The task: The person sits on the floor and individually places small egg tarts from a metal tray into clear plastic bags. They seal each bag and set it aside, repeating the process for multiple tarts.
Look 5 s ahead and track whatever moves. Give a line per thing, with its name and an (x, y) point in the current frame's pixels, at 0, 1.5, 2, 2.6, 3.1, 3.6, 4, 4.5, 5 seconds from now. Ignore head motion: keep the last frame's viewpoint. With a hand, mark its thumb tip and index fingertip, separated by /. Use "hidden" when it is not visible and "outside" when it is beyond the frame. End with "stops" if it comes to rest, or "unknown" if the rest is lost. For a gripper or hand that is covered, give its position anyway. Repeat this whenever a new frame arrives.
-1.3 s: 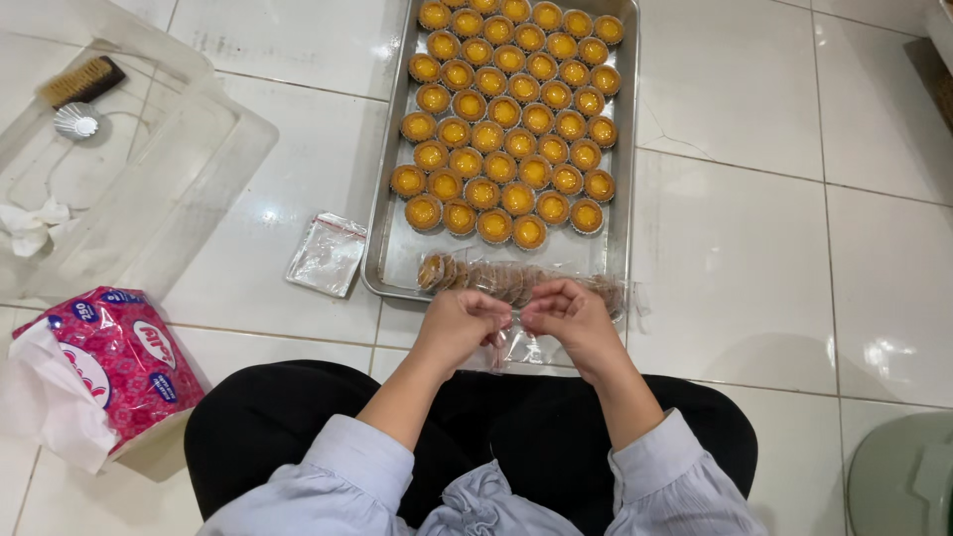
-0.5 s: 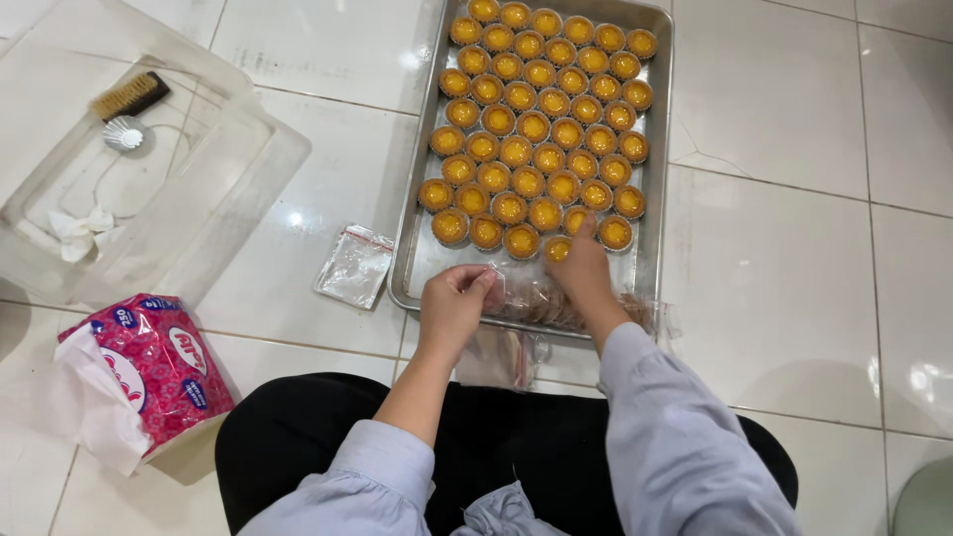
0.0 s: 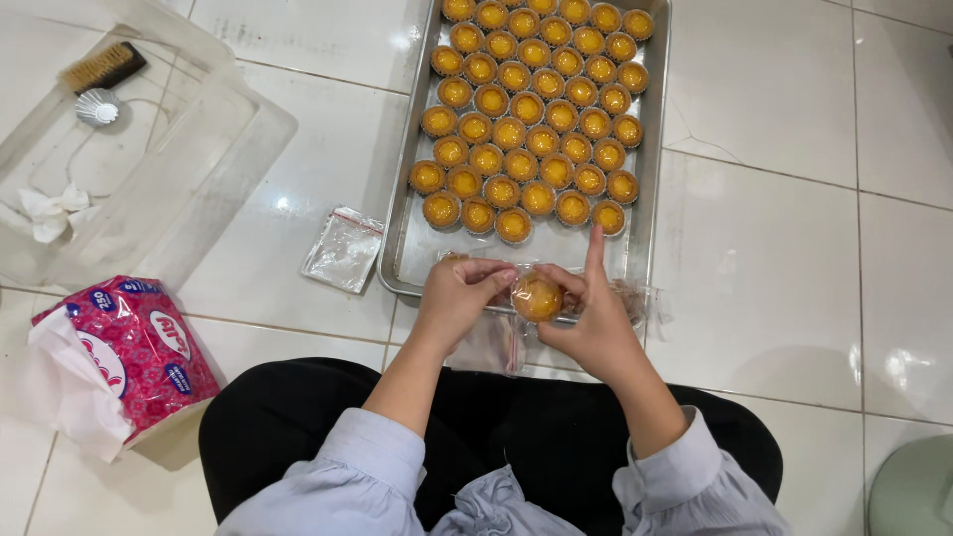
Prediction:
small golden egg tart: (536, 296) (527, 287) (446, 248) (419, 261) stops
small golden egg tart: (512, 225) (512, 225) (512, 225) (512, 225) (512, 225) (512, 225) (512, 225) (520, 228) (549, 285)
small clear plastic bag: (509, 290) (535, 287) (456, 248) (423, 261) stops
small clear plastic bag: hidden hidden hidden hidden (486, 339) (499, 291) (507, 281) (477, 259) (502, 275)
left hand: (515, 275)/(515, 265) (539, 320)/(534, 258) (320, 206)/(298, 194) (362, 213)/(350, 199) (366, 218)/(359, 204) (517, 300)/(507, 277) (487, 270)/(483, 260) (465, 245)/(467, 232) (494, 264)/(494, 252)
right hand: (540, 328)/(604, 227) (594, 261)/(578, 272) (487, 232)/(489, 236) (509, 331)/(531, 340) (536, 341)/(528, 330) (518, 283)/(544, 270) (527, 253)/(546, 243) (505, 243)/(545, 192) (543, 316)/(603, 211)

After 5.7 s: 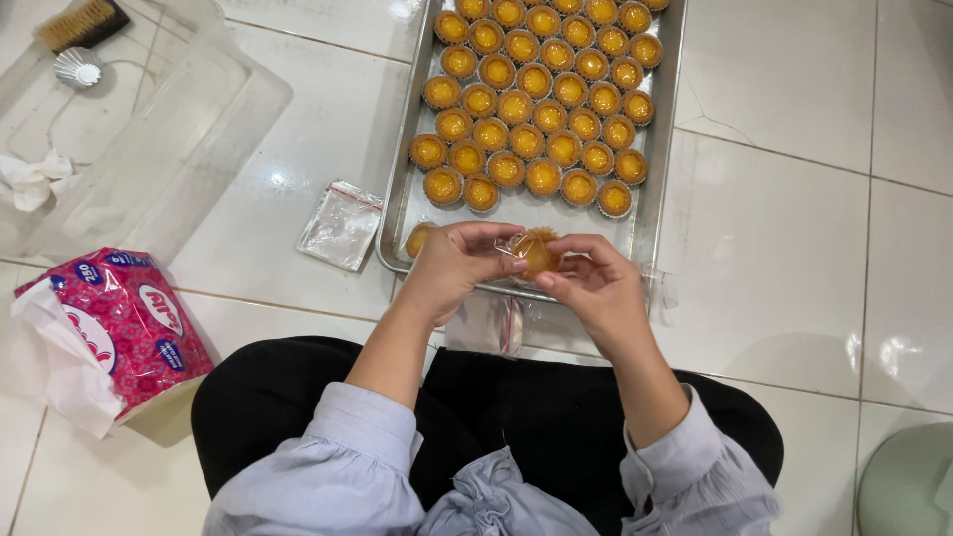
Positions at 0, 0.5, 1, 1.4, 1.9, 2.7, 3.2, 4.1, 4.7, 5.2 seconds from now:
small golden egg tart: (533, 253) (539, 250) (547, 258) (534, 268) (519, 256) (386, 230) hidden hidden hidden hidden
small clear plastic bag: (518, 253) (533, 252) (544, 258) (539, 268) (531, 257) (392, 232) hidden hidden hidden hidden
left hand: (533, 269)/(522, 227) (520, 241)/(521, 227) (529, 253)/(528, 235) (539, 272)/(539, 247) (542, 292)/(539, 234) (272, 183)/(251, 183) (309, 180)/(301, 174) (427, 246)/(433, 228) (432, 237)/(430, 237) (484, 249)/(433, 210)
right hand: (536, 282)/(551, 247) (563, 243)/(562, 245) (586, 240)/(571, 232) (581, 243)/(578, 228) (567, 247)/(565, 249) (415, 226)/(421, 232) (394, 261)/(392, 248) (520, 312)/(528, 313) (528, 332)/(528, 326) (528, 306)/(543, 297)

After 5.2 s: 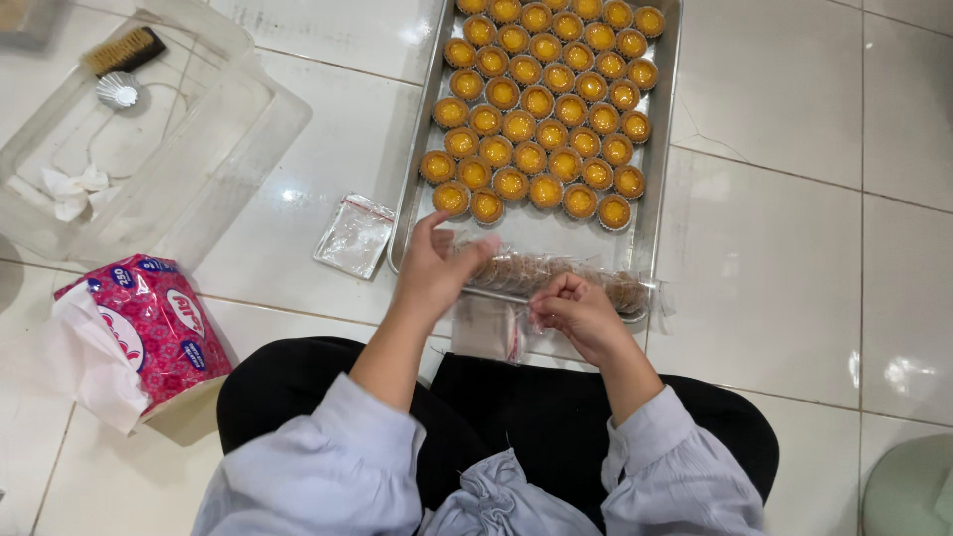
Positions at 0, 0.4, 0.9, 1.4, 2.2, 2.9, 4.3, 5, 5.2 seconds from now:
small golden egg tart: (487, 207) (487, 207) (486, 204) (534, 248) (542, 275) (518, 272) (412, 244) (408, 254) (415, 250)
small clear plastic bag: (499, 320) (515, 310) (454, 234) (484, 248) (504, 266) (527, 269) (419, 247) (412, 256) (422, 252)
left hand: (491, 249)/(444, 216) (510, 294)/(509, 284) (440, 222)/(435, 200) (474, 229)/(475, 218) (494, 248)/(492, 246) (531, 286)/(526, 242) (380, 191)/(327, 162) (340, 199)/(333, 201) (320, 195)/(323, 202)
right hand: (532, 307)/(546, 298) (525, 289)/(545, 264) (487, 200)/(514, 180) (529, 275)/(570, 179) (539, 304)/(612, 193) (576, 243)/(565, 245) (424, 228)/(424, 231) (391, 256)/(397, 241) (405, 248)/(411, 223)

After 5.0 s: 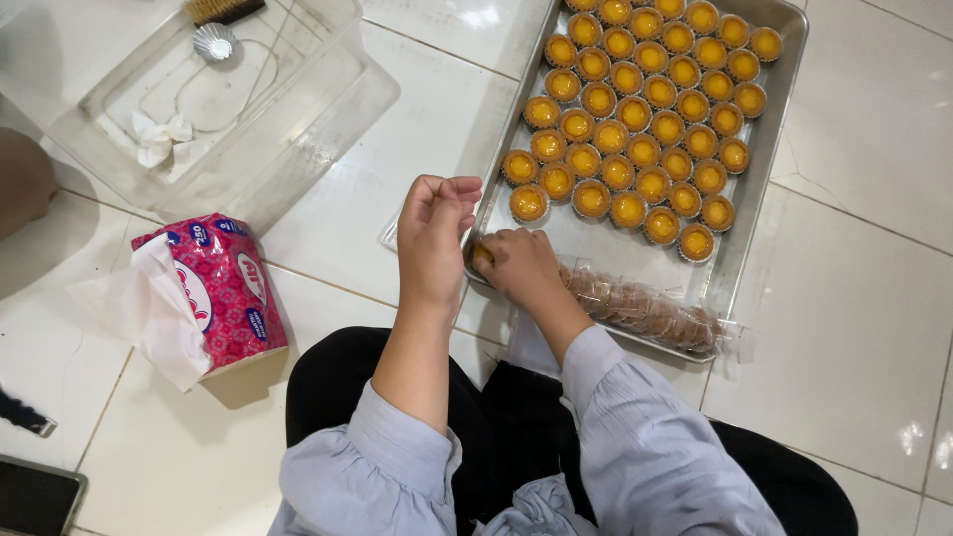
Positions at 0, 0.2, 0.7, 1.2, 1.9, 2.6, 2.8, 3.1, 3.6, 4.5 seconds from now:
small clear plastic bag: hidden hidden hidden hidden (558, 344) (561, 344) (557, 343) (549, 341) (587, 351) (530, 233)
left hand: (463, 202)/(456, 203) (446, 195)/(448, 203) (543, 234)/(549, 248) (567, 230)/(563, 250) (549, 246)/(553, 232) (553, 245)/(556, 231) (552, 241)/(555, 230) (554, 239)/(556, 228) (596, 329)/(598, 319) (522, 210)/(511, 200)
right hand: (475, 258)/(481, 242) (503, 258)/(509, 231) (641, 313)/(638, 288) (653, 298)/(656, 287) (596, 351)/(601, 359) (598, 349)/(601, 352) (591, 354)/(597, 358) (581, 356)/(580, 367) (600, 351)/(604, 332) (518, 218)/(575, 176)

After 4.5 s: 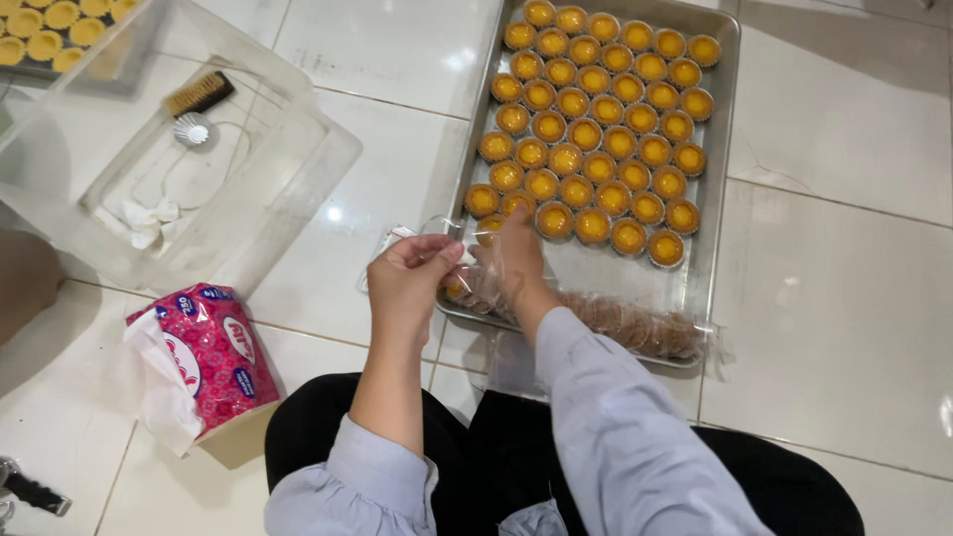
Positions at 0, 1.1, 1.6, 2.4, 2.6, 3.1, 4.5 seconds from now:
small golden egg tart: (456, 287) (456, 287) (456, 287) (470, 287) (474, 287) (482, 288) hidden
small golden egg tart: (491, 231) (594, 326) (582, 315) (652, 265) (641, 269) (590, 282) hidden
small clear plastic bag: (471, 268) (567, 321) (593, 318) (662, 267) (654, 268) (601, 283) hidden
left hand: (459, 248)/(450, 240) (569, 321)/(568, 299) (594, 347)/(586, 291) (459, 274)/(459, 263) (471, 274)/(460, 266) (482, 287)/(478, 277) (482, 278)/(490, 274)
right hand: (472, 253)/(522, 206) (593, 364)/(663, 254) (634, 306)/(627, 301) (703, 271)/(698, 274) (691, 271)/(688, 274) (632, 280)/(628, 279) (556, 288)/(549, 275)

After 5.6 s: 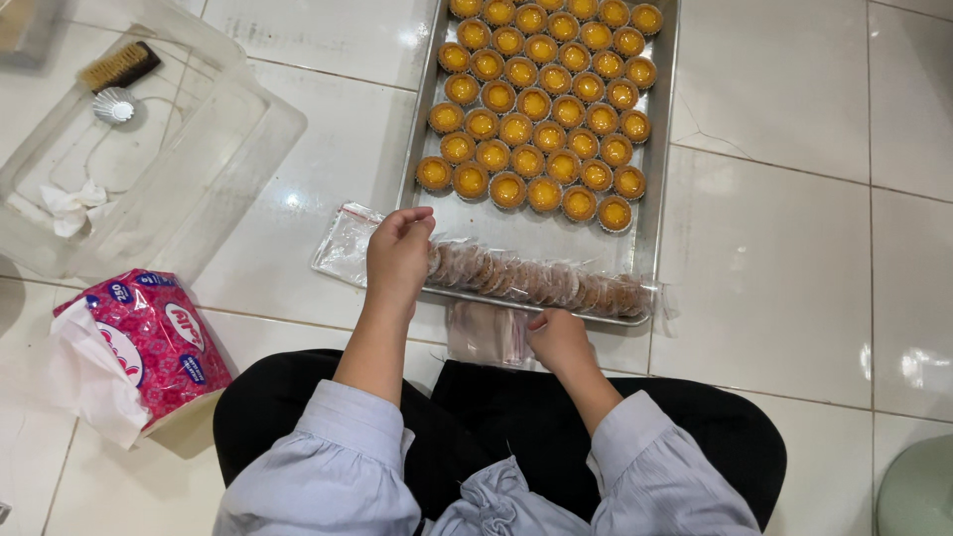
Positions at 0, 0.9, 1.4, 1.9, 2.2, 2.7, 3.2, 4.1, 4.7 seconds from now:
small golden egg tart: (614, 213) (614, 213) (614, 213) (613, 209) (613, 219) (539, 287) (525, 275) (624, 253) (624, 253)
small clear plastic bag: (497, 333) (521, 282) (515, 272) (477, 258) (490, 252) (508, 273) (530, 275) (627, 259) (627, 259)
left hand: (429, 223)/(432, 212) (516, 265)/(513, 263) (500, 264)/(498, 256) (467, 245)/(467, 235) (483, 236)/(478, 227) (513, 258)/(512, 245) (538, 274)/(531, 237) (404, 200)/(414, 196) (411, 202)/(423, 200)
right hand: (531, 338)/(531, 335) (543, 282)/(566, 265) (544, 262)/(559, 249) (584, 215)/(642, 172) (611, 248)/(660, 169) (543, 319)/(607, 213) (578, 255)/(567, 256) (547, 280)/(565, 293) (533, 358)/(529, 335)

